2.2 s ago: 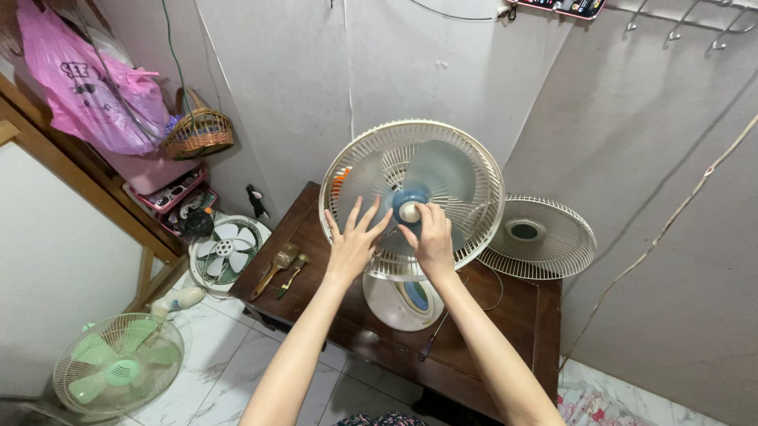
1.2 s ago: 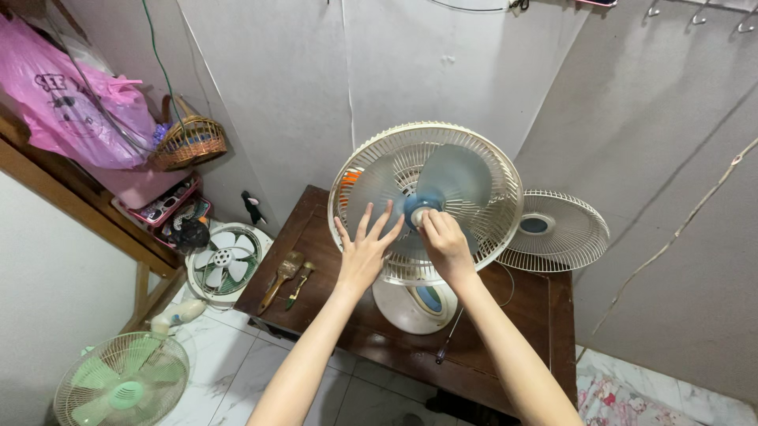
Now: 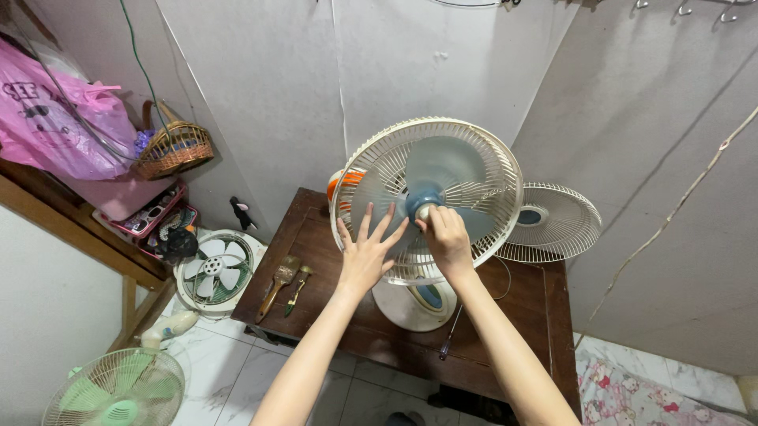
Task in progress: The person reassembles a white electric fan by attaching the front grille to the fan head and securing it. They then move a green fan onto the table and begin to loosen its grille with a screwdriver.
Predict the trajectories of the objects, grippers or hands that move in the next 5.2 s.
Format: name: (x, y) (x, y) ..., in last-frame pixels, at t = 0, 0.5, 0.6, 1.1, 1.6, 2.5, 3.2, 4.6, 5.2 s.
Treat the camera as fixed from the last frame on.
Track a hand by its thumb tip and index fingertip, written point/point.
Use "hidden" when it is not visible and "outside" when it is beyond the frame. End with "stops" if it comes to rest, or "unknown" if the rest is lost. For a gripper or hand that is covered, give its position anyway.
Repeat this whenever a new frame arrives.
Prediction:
left hand: (393, 265)/(408, 220) (388, 263)/(410, 219) (387, 264)/(410, 218) (382, 251)/(407, 214) (382, 245)/(404, 215) (374, 242)/(401, 213) (379, 268)/(392, 227) (390, 274)/(398, 239) (389, 267)/(396, 233)
right hand: (419, 222)/(428, 211) (422, 226)/(426, 211) (424, 225)/(425, 211) (423, 225)/(424, 213) (421, 223)/(431, 210) (423, 229)/(438, 211) (436, 248)/(448, 217) (448, 258)/(464, 221) (445, 253)/(462, 216)

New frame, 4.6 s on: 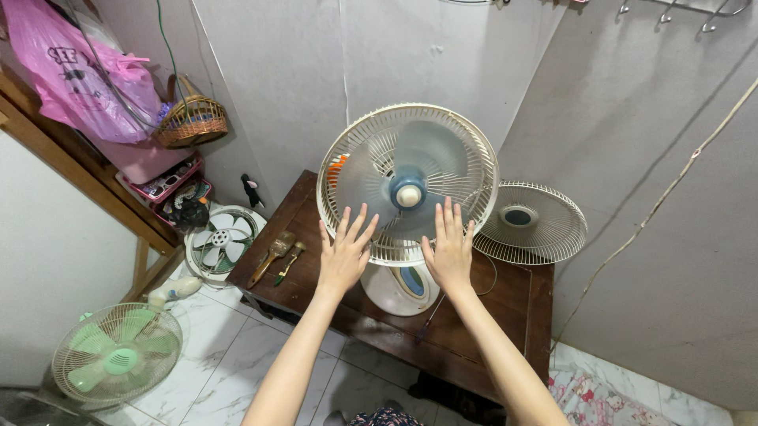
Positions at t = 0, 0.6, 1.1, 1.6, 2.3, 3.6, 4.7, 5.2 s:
white wire front grille with blue center: (525, 222) (525, 222) (525, 222) (525, 222) (525, 222) (525, 222) (531, 233) (532, 262)
left hand: (368, 249)/(377, 216) (368, 243)/(376, 211) (369, 245)/(374, 212) (383, 261)/(384, 228) (456, 291)/(460, 254) (526, 243)/(540, 204) (512, 219)/(525, 202) (522, 244)/(541, 224)
right hand: (424, 239)/(441, 205) (423, 235)/(440, 201) (422, 237)/(441, 203) (438, 259)/(465, 228) (510, 282)/(544, 257) (551, 246)/(582, 218) (578, 249)/(580, 222) (586, 266)/(586, 239)

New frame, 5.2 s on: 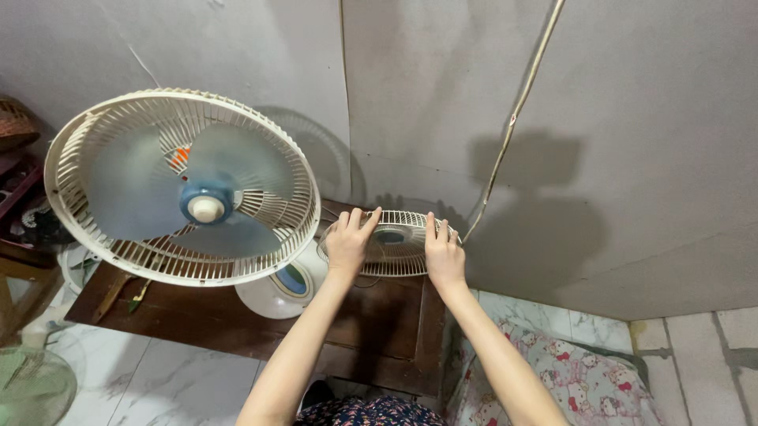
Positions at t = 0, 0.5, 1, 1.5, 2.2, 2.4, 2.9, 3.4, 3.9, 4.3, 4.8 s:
white wire front grille with blue center: (392, 241) (379, 284) (346, 308) (287, 336) (247, 345) (243, 344) (247, 344) (245, 358) (242, 364) (254, 345) (239, 333)
left hand: (363, 231)/(378, 207) (353, 268)/(365, 249) (312, 291)/(324, 272) (211, 333)/(220, 315) (105, 385)/(103, 369) (89, 403)/(85, 385) (98, 415)/(82, 393) outside/(104, 394) outside/(71, 391) (125, 391)/(107, 365) (131, 384)/(105, 357)
right hand: (439, 241)/(434, 214) (426, 269)/(419, 245) (389, 277)/(400, 264) (364, 298)/(345, 290) (324, 331)/(322, 339) (324, 326)/(320, 337) (329, 313)/(327, 341) (324, 326)/(318, 336) (317, 335)/(310, 340) (312, 351)/(315, 319) (305, 334)/(319, 299)

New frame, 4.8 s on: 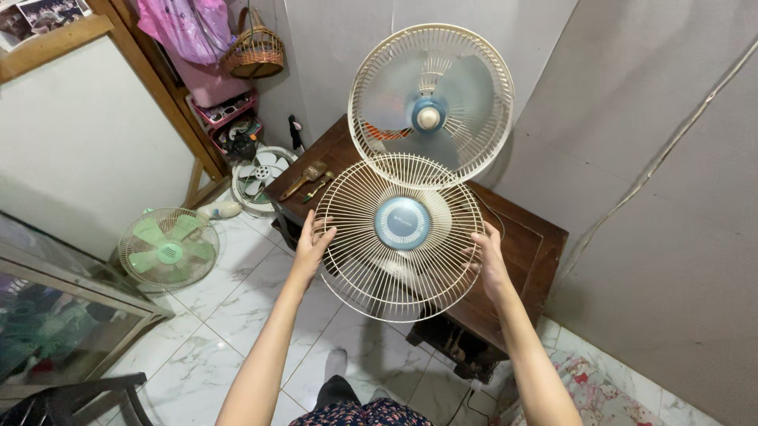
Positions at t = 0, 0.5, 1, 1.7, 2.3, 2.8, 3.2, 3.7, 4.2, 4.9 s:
white wire front grille with blue center: (400, 234) (398, 196) (411, 147) (428, 127) (426, 114) stops
left hand: (331, 231)/(312, 212) (332, 197)/(316, 172) (347, 144)/(331, 119) (365, 139)/(343, 120) (363, 133)/(336, 118) (362, 131)/(340, 113) (364, 129)/(341, 117) (365, 125)/(340, 110) stops
right hand: (475, 236)/(481, 224) (463, 201)/(482, 191) (477, 161)/(499, 153) (490, 122)/(516, 113) (487, 108)/(512, 96) (486, 110)/(511, 99) (486, 113)/(512, 109) (487, 117)/(513, 113) (487, 109)/(515, 101) (489, 109)/(513, 101)

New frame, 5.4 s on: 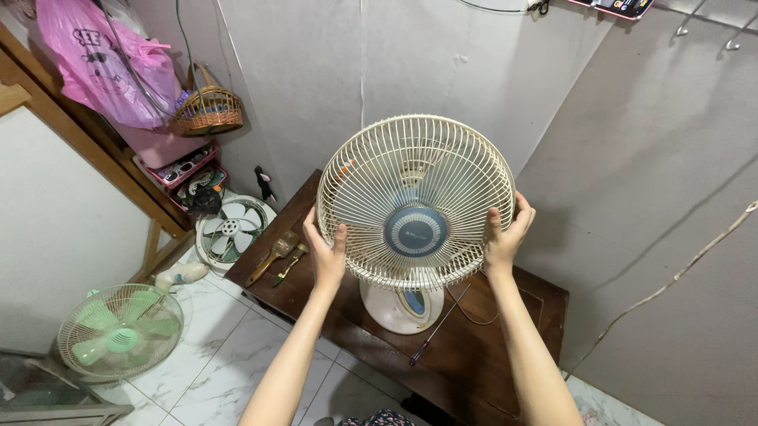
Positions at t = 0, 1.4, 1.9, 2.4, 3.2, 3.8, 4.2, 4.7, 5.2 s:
left hand: (342, 227)/(315, 205) (341, 234)/(311, 213) (360, 256)/(319, 229) (355, 264)/(323, 239) (354, 262)/(322, 231) (351, 265)/(322, 235) (320, 247)/(316, 223) (324, 236)/(320, 219) (323, 237)/(320, 221)
right hand: (491, 211)/(513, 193) (444, 276)/(478, 246) (449, 270)/(485, 248) (429, 285)/(485, 249) (428, 280)/(484, 253) (427, 286)/(492, 260) (427, 285)/(485, 259) (432, 280)/(488, 253) (430, 281)/(482, 257)

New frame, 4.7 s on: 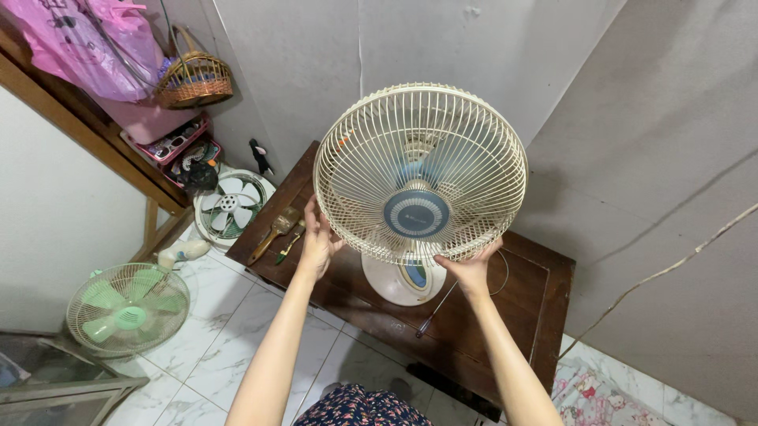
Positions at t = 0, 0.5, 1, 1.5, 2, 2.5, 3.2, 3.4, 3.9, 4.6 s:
left hand: (323, 213)/(318, 194) (322, 214)/(319, 197) (317, 216)/(316, 200) (367, 226)/(318, 193) (371, 232)/(320, 194) (371, 232)/(320, 195) (365, 227)/(308, 184) (368, 197)/(306, 148) (349, 120)/(340, 102) (357, 125)/(343, 109)
right hand: (437, 256)/(495, 227) (435, 256)/(489, 231) (446, 256)/(499, 230) (496, 238)/(476, 221) (496, 247)/(463, 221) (496, 241)/(470, 216) (532, 193)/(517, 176) (533, 163)/(515, 152) (516, 150)/(499, 140) (504, 161)/(506, 140)

